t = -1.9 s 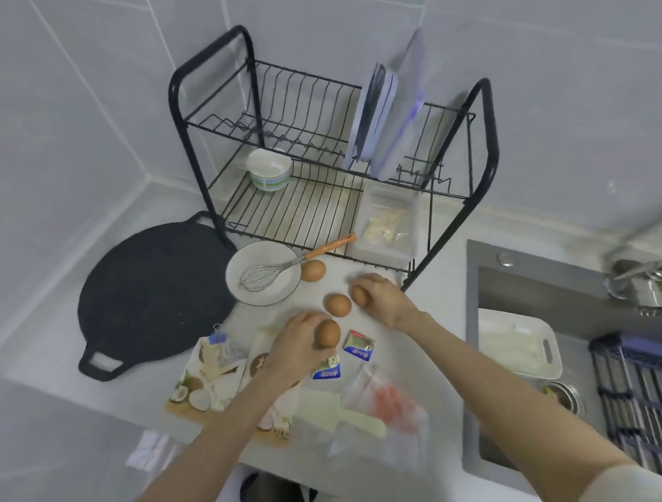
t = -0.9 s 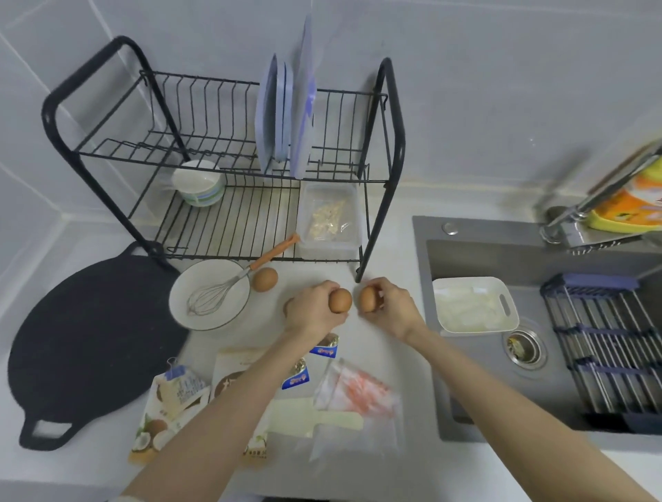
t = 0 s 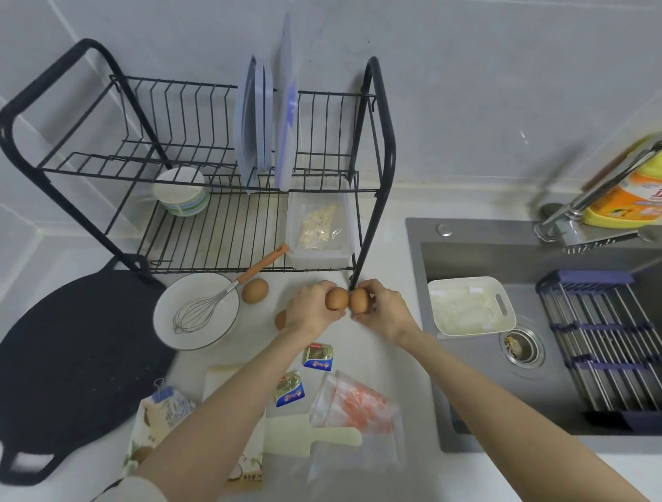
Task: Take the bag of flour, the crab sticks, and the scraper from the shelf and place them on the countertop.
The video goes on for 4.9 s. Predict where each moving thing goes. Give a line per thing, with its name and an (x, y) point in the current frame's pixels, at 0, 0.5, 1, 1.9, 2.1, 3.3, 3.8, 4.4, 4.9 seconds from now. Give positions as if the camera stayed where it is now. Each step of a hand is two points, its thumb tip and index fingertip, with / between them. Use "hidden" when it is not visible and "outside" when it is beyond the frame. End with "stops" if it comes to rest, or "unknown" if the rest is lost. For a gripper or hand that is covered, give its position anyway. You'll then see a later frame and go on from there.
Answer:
brown egg: (360, 300) (359, 301) (355, 308) (359, 303) (359, 303) (355, 302) (355, 302) (373, 301) (380, 295)
brown egg: (282, 320) (287, 320) (291, 319) (317, 294) (318, 295) (330, 294) stops
brown egg: (254, 291) (254, 291) (254, 291) (254, 291) (254, 291) (253, 293) (263, 305) (309, 295) (313, 294)
left hand: (346, 310)/(336, 286) (329, 310)/(320, 274) (297, 336)/(293, 303) (321, 305)/(317, 283) (322, 307)/(317, 282) (254, 345)/(246, 314) (256, 342)/(248, 316) (303, 314)/(297, 284) (312, 312)/(313, 283)
right hand: (355, 316)/(359, 289) (356, 312)/(360, 288) (348, 318)/(341, 293) (363, 324)/(355, 296) (363, 324)/(355, 296) (262, 304)/(245, 282) (263, 310)/(256, 292) (371, 314)/(374, 292) (372, 294)/(386, 291)

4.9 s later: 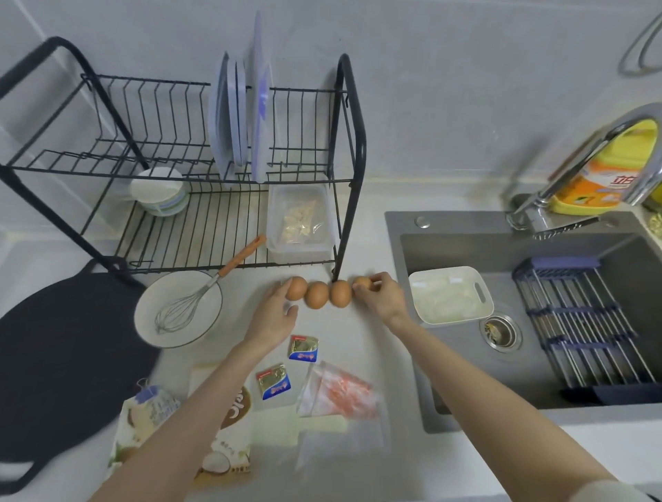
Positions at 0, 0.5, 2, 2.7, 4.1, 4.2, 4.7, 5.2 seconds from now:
small blue and gold butter pack: (303, 348) (303, 348) (318, 337) (344, 330) (372, 322) stops
small blue and gold butter pack: (273, 381) (273, 381) (282, 351) (314, 337) (349, 324) stops
cream plastic scraper: (296, 425) (296, 425) (296, 425) (296, 425) (296, 425) (296, 425) (296, 425) (277, 430)
left hand: (295, 305)/(296, 277) (293, 303)/(293, 275) (292, 357)/(277, 330) (316, 351)/(311, 331) (300, 352)/(291, 320) (280, 362)/(271, 332) (246, 421)/(245, 381) (244, 437)/(248, 393)
right hand: (354, 286)/(368, 283) (361, 275)/(366, 279) (311, 344)/(316, 317) (351, 335)/(344, 315) (332, 346)/(327, 334) (310, 357)/(304, 342) (284, 439)/(285, 399) (281, 453)/(293, 410)

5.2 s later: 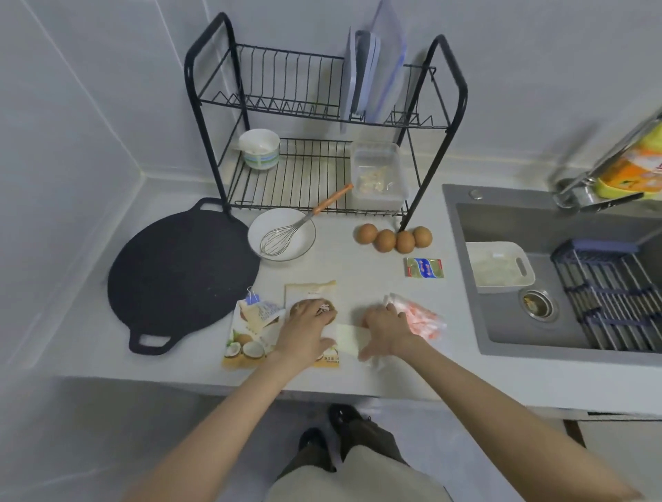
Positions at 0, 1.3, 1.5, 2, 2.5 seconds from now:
cream plastic scraper: (356, 340) (346, 268) stops
left hand: (335, 336)/(336, 306) (336, 281)/(336, 261) (337, 286)/(336, 266) (336, 309)/(334, 277) (372, 327)/(373, 298)
right hand: (360, 355)/(367, 328) (358, 258)/(347, 257) (360, 251)/(350, 246) (380, 271)/(374, 265) (418, 323)/(423, 301)

